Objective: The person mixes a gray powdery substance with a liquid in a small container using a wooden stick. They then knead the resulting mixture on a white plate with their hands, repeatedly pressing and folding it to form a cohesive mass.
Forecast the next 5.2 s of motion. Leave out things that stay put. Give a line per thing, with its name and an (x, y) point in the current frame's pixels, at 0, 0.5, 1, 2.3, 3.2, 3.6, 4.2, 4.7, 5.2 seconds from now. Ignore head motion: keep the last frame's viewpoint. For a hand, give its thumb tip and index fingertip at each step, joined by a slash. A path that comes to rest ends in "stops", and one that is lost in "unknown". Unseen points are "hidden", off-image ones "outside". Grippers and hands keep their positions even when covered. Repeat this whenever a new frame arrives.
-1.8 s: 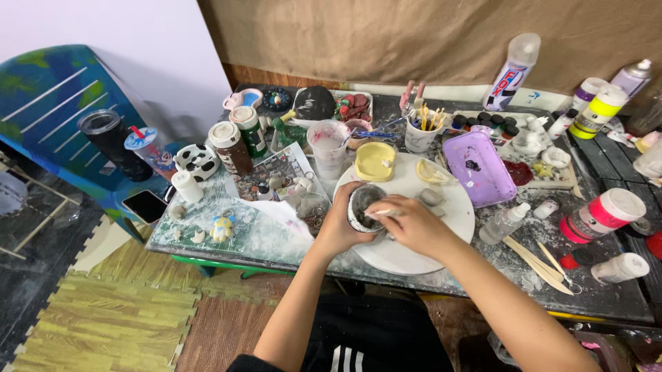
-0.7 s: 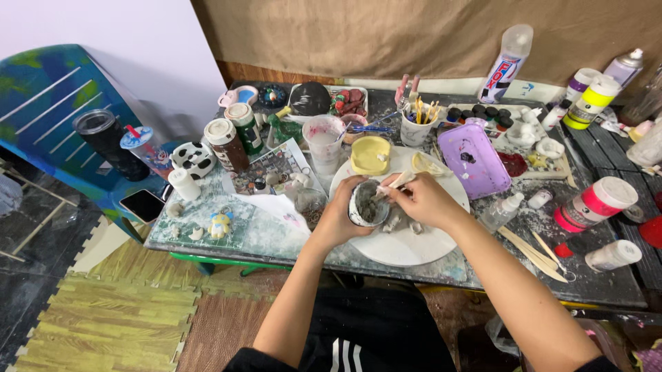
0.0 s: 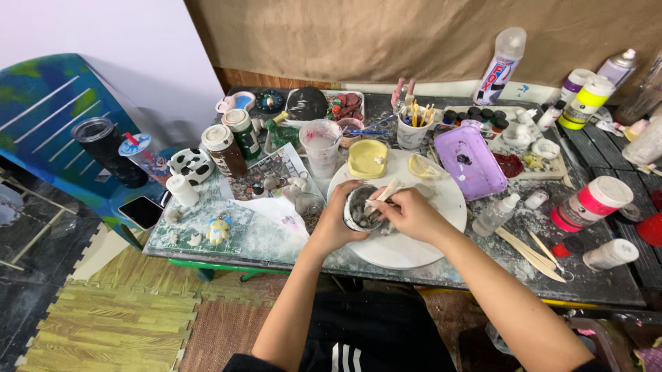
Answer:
wooden mixing stick: (383, 197) (392, 205) (388, 189) (392, 201) (386, 209) (384, 208) (394, 206) (385, 212) (374, 216)
right hand: (375, 204)/(370, 202) (387, 206)/(383, 202) (381, 191)/(380, 194) (382, 206)/(377, 212) (377, 214)/(375, 212) (373, 214)/(372, 207) (385, 212)/(382, 205) (378, 217)/(376, 211) (363, 220)/(364, 212)

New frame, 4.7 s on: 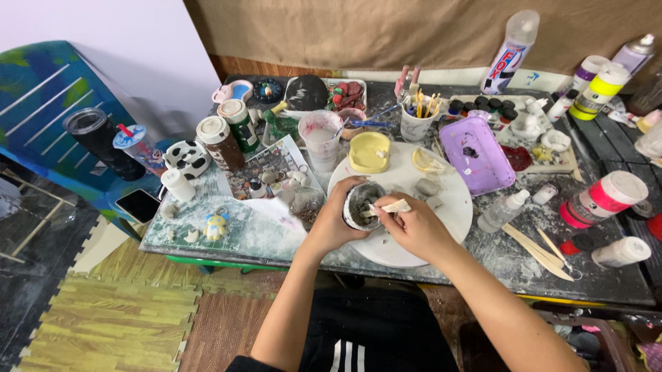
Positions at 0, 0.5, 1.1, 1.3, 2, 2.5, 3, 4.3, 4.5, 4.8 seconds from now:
small white plastic cup: (364, 207) (360, 202) (361, 203) (364, 203) (364, 201) (364, 195) stops
wooden mixing stick: (387, 209) (375, 213) (378, 209) (386, 212) (366, 234) (358, 226) (367, 212) (370, 203) (361, 202) (388, 190)
crumbly gray clay mixture: (364, 212) (359, 206) (358, 207) (363, 205) (364, 204) (362, 199) (358, 199) (356, 193) (355, 191) (357, 205)
left hand: (369, 231)/(361, 181) (370, 228)/(357, 178) (369, 230)/(357, 178) (370, 230)/(360, 180) (370, 228)/(358, 177) (367, 221)/(357, 174) (370, 221)/(355, 173) (369, 216)/(355, 167) stops
right hand: (379, 213)/(377, 207) (363, 217)/(365, 209) (368, 213)/(368, 205) (375, 216)/(374, 211) (361, 236)/(357, 226) (356, 229)/(352, 220) (361, 215)/(361, 208) (359, 206)/(359, 198) (362, 206)/(360, 198) (378, 193)/(376, 187)

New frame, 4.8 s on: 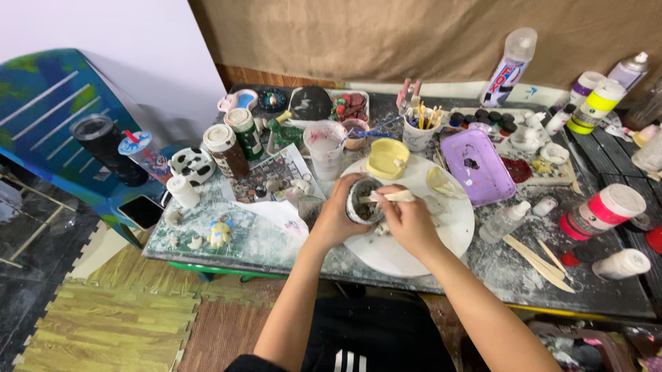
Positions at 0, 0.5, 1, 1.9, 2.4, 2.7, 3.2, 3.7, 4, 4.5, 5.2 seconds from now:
small white plastic cup: (365, 200) (367, 203) (369, 202) (400, 191) (393, 174) (387, 175) (391, 188) (392, 188) (398, 181) stops
wooden mixing stick: (391, 197) (395, 203) (401, 202) (457, 222) (460, 218) (447, 206) (428, 206) (415, 218) (425, 222) (429, 221) (424, 218)
crumbly gray clay mixture: (365, 207) (369, 206) (374, 202) (421, 204) stops
left hand: (372, 226)/(362, 175) (373, 226)/(362, 177) (374, 228)/(367, 181) (391, 205)/(427, 203) (377, 186)/(406, 175) (384, 197)/(388, 156) (376, 211)/(395, 170) (377, 210)/(398, 170) (382, 191)/(407, 174) (382, 187)/(410, 177) (378, 189)/(401, 173)
right hand: (381, 200)/(380, 194) (385, 205)/(380, 197) (391, 206)/(384, 198) (442, 221)/(440, 209) (455, 220)/(453, 210) (442, 212)/(441, 201) (416, 203)/(415, 194) (404, 213)/(400, 203) (409, 215)/(408, 203) (418, 219)/(415, 208) (412, 215)/(410, 202)

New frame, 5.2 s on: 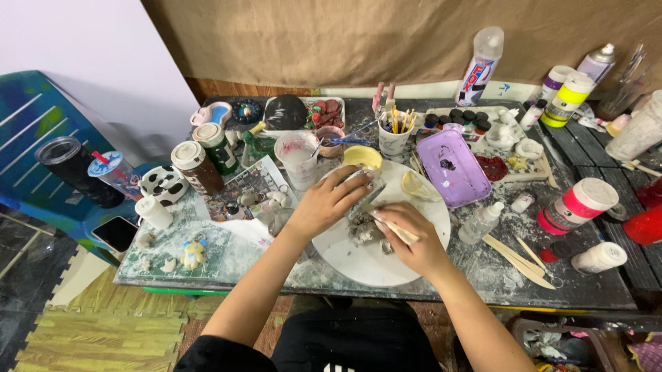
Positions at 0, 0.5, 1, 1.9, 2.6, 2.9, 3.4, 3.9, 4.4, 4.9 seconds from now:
small white plastic cup: (363, 191) (357, 195) (360, 202) (367, 202) (367, 195) (367, 195) (363, 186) (358, 181) (332, 197) (279, 209)
wooden mixing stick: (396, 228) (396, 213) (393, 230) (397, 214) (408, 198) (411, 198) (403, 228) (401, 223) (421, 213) (394, 212)
left hand: (349, 201)/(369, 183) (358, 221)/(354, 172) (357, 231)/(361, 175) (363, 232)/(372, 175) (358, 223)/(375, 173) (357, 221)/(375, 176) (352, 198)/(377, 182) (350, 197)/(377, 184) (349, 219)/(316, 174) (302, 221)/(259, 193)
right hand: (383, 226)/(380, 214) (390, 219)/(386, 204) (386, 229)/(378, 213) (396, 223)/(388, 207) (396, 193)/(392, 188) (396, 195)/(393, 191) (390, 226)/(380, 215) (393, 229)/(387, 218) (426, 213)/(417, 206) (406, 208)/(395, 203)

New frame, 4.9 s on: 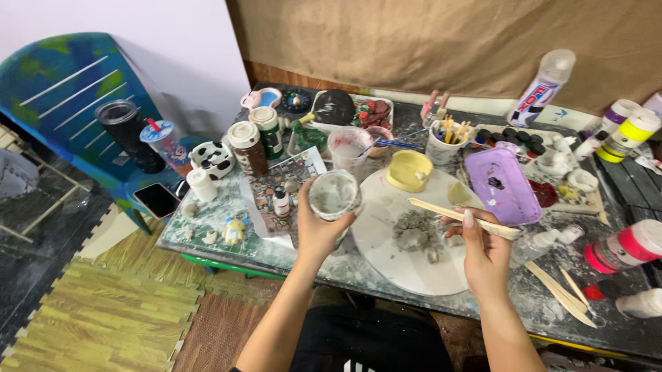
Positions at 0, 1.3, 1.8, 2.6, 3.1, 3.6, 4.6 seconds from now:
small white plastic cup: (334, 196) (290, 240) (281, 234) stops
wooden mixing stick: (463, 218) (517, 230) (518, 271) (522, 282) stops
left hand: (356, 212)/(318, 178) (313, 247)/(282, 223) (403, 253)/(401, 218) (409, 236)/(409, 223) (396, 216)/(400, 198) (406, 237)/(397, 199) (407, 222)/(403, 192)
right hand: (470, 217)/(456, 210) (517, 234)/(508, 228) (506, 282)/(515, 269) (427, 242)/(431, 218) (440, 226)/(446, 225) (423, 228)/(428, 208) (428, 214)/(427, 201)

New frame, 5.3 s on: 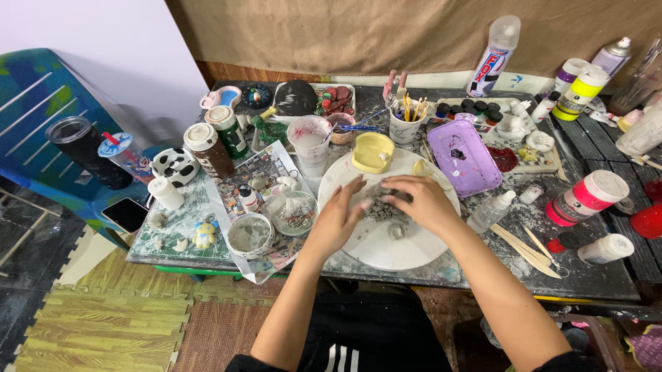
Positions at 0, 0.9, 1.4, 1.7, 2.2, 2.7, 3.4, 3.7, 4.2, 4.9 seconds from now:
crumbly gray clay mixture: (381, 205) (386, 206) (388, 201) (382, 201) (386, 205) (388, 209) (380, 203) (385, 203) (381, 202) (364, 200)
left hand: (366, 207)/(361, 177) (377, 218)/(376, 192) (379, 212)/(374, 191) (378, 212)/(371, 184) (376, 215)/(375, 188) (376, 210)/(375, 192) (376, 209)/(373, 194) (367, 199)/(371, 183) (366, 191)/(366, 179) (343, 213)/(344, 196)
right hand: (384, 200)/(381, 184) (392, 222)/(382, 196) (392, 217)/(383, 192) (387, 209)/(385, 191) (393, 222)/(383, 190) (387, 228)/(385, 196) (393, 213)/(387, 193) (394, 244)/(400, 208) (381, 229)/(396, 192) (369, 225)/(381, 191)

